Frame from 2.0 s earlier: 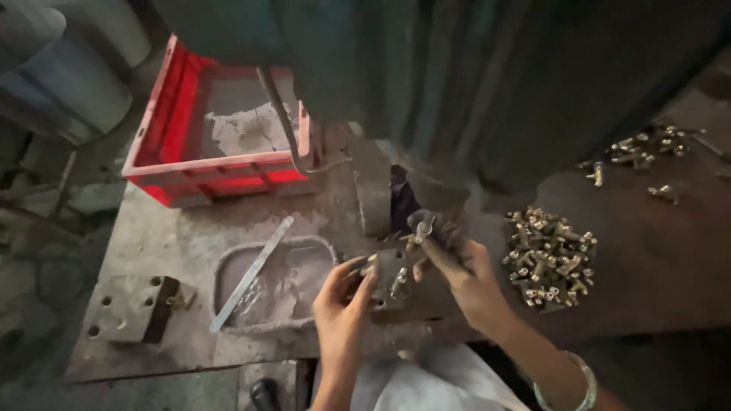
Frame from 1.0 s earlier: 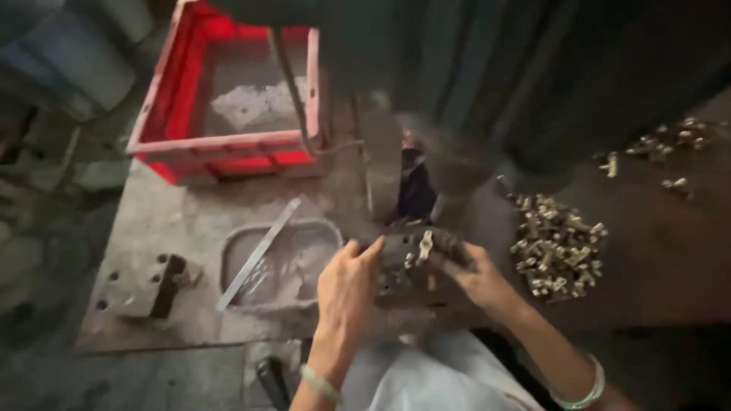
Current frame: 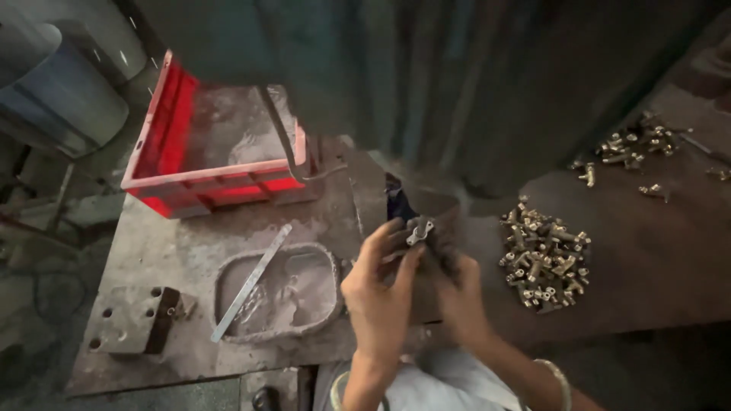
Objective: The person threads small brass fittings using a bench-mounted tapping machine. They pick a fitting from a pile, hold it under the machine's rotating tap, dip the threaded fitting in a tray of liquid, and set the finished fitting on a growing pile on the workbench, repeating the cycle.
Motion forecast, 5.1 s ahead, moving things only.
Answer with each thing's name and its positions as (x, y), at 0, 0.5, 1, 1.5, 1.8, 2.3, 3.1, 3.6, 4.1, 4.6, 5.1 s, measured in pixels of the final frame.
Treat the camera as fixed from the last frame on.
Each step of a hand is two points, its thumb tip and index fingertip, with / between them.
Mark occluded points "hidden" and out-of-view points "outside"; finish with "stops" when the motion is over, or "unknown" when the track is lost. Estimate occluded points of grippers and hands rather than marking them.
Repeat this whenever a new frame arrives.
brass tee fitting: (363, 261) (363, 261) (363, 261) (363, 261) (363, 261) (363, 261) (363, 261) (363, 261) (364, 273) (370, 302) (396, 277)
brass valve fitting: (419, 233) (418, 249) (419, 249) (426, 231) (420, 235) (417, 228) (412, 232) stops
brass valve fitting: hidden hidden (449, 307) (393, 290) (376, 286) stops
left hand: (415, 250)/(395, 220) (501, 276)/(517, 251) (441, 319)/(439, 304) (387, 312)/(392, 282) (435, 272)/(433, 264) (311, 302)/(310, 288) (368, 325)/(360, 313) (371, 295)/(359, 277) (366, 285)/(357, 267) (367, 318)/(359, 298) (372, 279)/(335, 231)
right hand: (423, 256)/(415, 242) (428, 254)/(423, 244) (431, 247)/(422, 242) (433, 241)/(415, 232) (426, 249)/(410, 240) (423, 242)/(410, 231) (422, 243)/(411, 233) (421, 242)/(408, 232) (421, 246)/(407, 236) (421, 245)/(409, 235) (427, 252)/(416, 242)

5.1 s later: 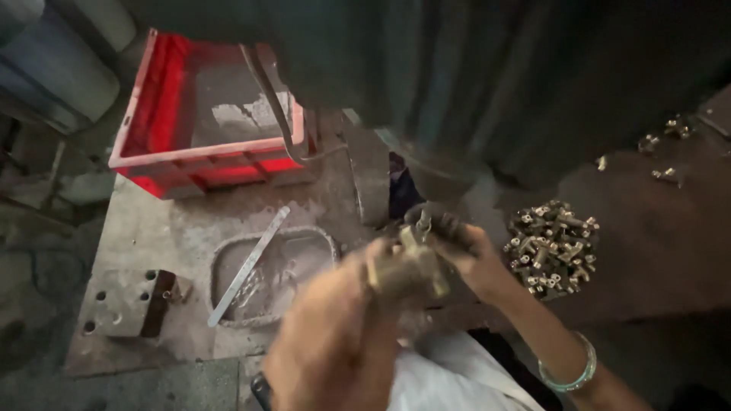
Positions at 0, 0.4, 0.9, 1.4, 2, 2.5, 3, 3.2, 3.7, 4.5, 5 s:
brass tee fitting: (409, 269) (385, 265) (366, 261) stops
brass valve fitting: (424, 223) (422, 262) hidden hidden hidden hidden hidden hidden hidden hidden hidden
brass valve fitting: (386, 277) (386, 277) (381, 280) (430, 218) (467, 241) (442, 229) (442, 225) (441, 224) (445, 224) (431, 226) (419, 226)
brass valve fitting: hidden hidden hidden hidden hidden (537, 265) (499, 318) (467, 286) (439, 288) (392, 292) (392, 292)
small metal valve plug: hidden hidden hidden hidden hidden hidden hidden hidden hidden (317, 282) (342, 292)
left hand: (387, 271)/(351, 220) (374, 267)/(380, 260) (294, 252)/(289, 232) (427, 233)/(398, 207) (534, 269)/(534, 244) (487, 275)/(482, 259) (454, 334)/(443, 297) (408, 310)/(422, 281) (436, 255)/(429, 247) (318, 294)/(321, 281) (334, 305)/(333, 293)
right hand: (437, 244)/(426, 233) (431, 281)/(423, 276) (417, 286)/(403, 275) (432, 247)/(428, 236) (430, 249)/(422, 248) (403, 241)/(418, 220) (414, 250)/(431, 249) (413, 245)/(434, 248) (402, 242)/(401, 239) (401, 218)/(414, 236) (397, 210)/(400, 225)

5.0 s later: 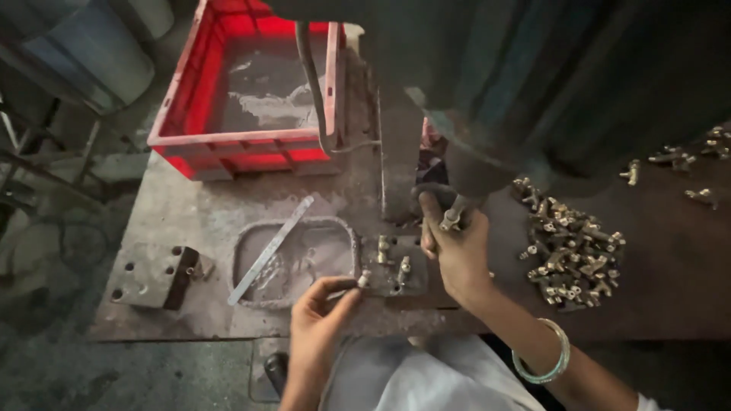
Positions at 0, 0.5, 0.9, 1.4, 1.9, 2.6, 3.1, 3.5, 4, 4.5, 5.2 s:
brass tee fitting: (383, 250) (383, 250) (391, 243) (393, 264) (395, 286) (397, 264) (399, 248) stops
brass valve fitting: (452, 216) (454, 217) (457, 223) (459, 226) (462, 222) (449, 265) (403, 295) hidden hidden hidden hidden
brass valve fitting: (403, 273) (403, 273) (403, 273) (403, 273) (403, 273) (403, 273) (403, 273) (453, 257) (531, 214) (536, 217) (502, 217)
small metal valve plug: (363, 280) (400, 290) hidden hidden hidden hidden hidden hidden hidden hidden hidden
left hand: (355, 292)/(354, 280) (397, 292)/(389, 286) (416, 289)/(413, 254) (393, 264)/(392, 252) (396, 295)/(385, 274) (410, 271)/(423, 240) (372, 309)/(380, 297) (443, 272)/(429, 252) (471, 248)/(457, 218) (538, 261)/(535, 254) (430, 318)/(451, 287)
right hand: (425, 202)/(427, 217) (425, 203)/(422, 203) (426, 209)/(423, 212) (428, 212)/(425, 223) (431, 209)/(430, 220) (423, 267)/(416, 259) (470, 311)/(455, 285) (440, 283)/(431, 261) (445, 233)/(442, 233) (429, 220)/(443, 251) (430, 244)/(446, 255)

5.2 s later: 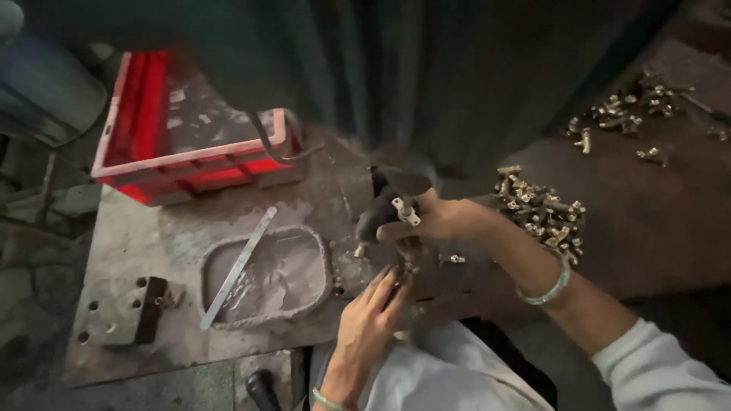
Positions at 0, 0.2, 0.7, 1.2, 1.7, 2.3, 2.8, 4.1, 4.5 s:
brass valve fitting: (405, 211) (402, 211) (409, 209) (371, 216) (360, 218) (368, 214) (376, 211) (399, 237) (307, 273)
brass valve fitting: (405, 272) (368, 271) (360, 271) stops
small metal valve plug: hidden hidden hidden (301, 281) (339, 290) hidden hidden hidden hidden
left hand: (392, 310)/(406, 276) (372, 304)/(376, 267) (442, 254)/(436, 248) (296, 290)/(301, 277) (331, 310)/(325, 298) (358, 289)/(346, 286) (354, 268)/(354, 234) (352, 271)/(354, 244) (314, 292)/(316, 272)
right hand: (381, 238)/(399, 245) (376, 234)/(372, 229) (374, 199)/(386, 215) (363, 208)/(357, 206) (367, 202)/(359, 203) (370, 198)/(366, 208) (370, 195)/(369, 204) (398, 241)/(394, 240) (420, 283)/(411, 263)

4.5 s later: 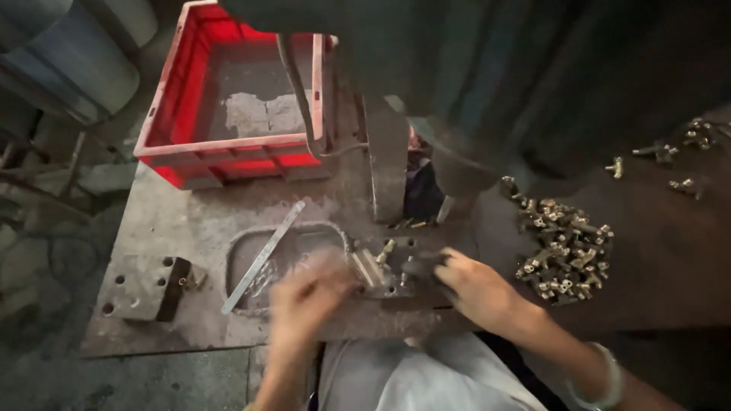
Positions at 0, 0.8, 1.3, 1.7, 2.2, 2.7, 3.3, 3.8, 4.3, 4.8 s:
brass valve fitting: (407, 272) (461, 215) (449, 225) (454, 223) (462, 220) (458, 216) (450, 206) (445, 215) stops
brass valve fitting: hidden hidden hidden hidden (429, 278) (401, 272) stops
left hand: (345, 290)/(348, 271) (414, 242)/(378, 208) (512, 239)/(538, 211) (477, 283)/(477, 267) (420, 313)/(434, 281) (461, 278)/(461, 270) (331, 286)/(338, 268) (328, 288)/(327, 277) (392, 301)/(385, 291) (386, 267)/(383, 241)
right hand: (447, 295)/(440, 274) (431, 200)/(431, 218) (405, 223)/(414, 242) (408, 223)/(424, 245) (415, 243)/(453, 263) (406, 232)/(426, 244) (422, 194)/(421, 202) (413, 202)/(410, 211) (419, 199)/(413, 208) (412, 201)/(406, 212)

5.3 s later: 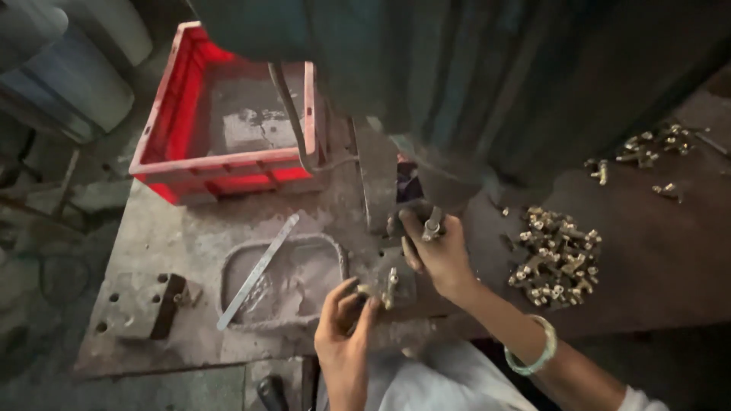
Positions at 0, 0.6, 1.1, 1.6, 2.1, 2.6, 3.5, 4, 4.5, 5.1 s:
brass tee fitting: (372, 293) (374, 277) (375, 263) stops
brass valve fitting: (433, 225) (424, 249) (398, 361) hidden hidden hidden hidden hidden hidden hidden
brass valve fitting: (392, 281) (392, 281) (392, 281) (415, 244) (429, 225) (417, 249) (422, 231) (426, 224) (422, 226) (419, 226)
brass valve fitting: hidden hidden hidden hidden hidden (465, 315) (381, 283) stops
small metal valve plug: hidden hidden hidden hidden hidden hidden hidden (318, 286) (355, 297) (374, 290)
left hand: (371, 307)/(355, 285) (403, 288)/(410, 261) (381, 349)/(386, 329) (416, 263)/(406, 238) (480, 292)/(477, 279) (456, 310)/(462, 298) (444, 301)/(444, 285) (311, 300)/(317, 287) (344, 315)/(342, 304) (378, 313)/(373, 302)
right hand: (403, 217)/(396, 224) (426, 237)/(414, 245) (458, 344)/(438, 331) (422, 270)/(412, 261) (429, 258)/(421, 245) (449, 249)/(440, 232) (426, 254)/(420, 249) (426, 244)/(416, 240) stops

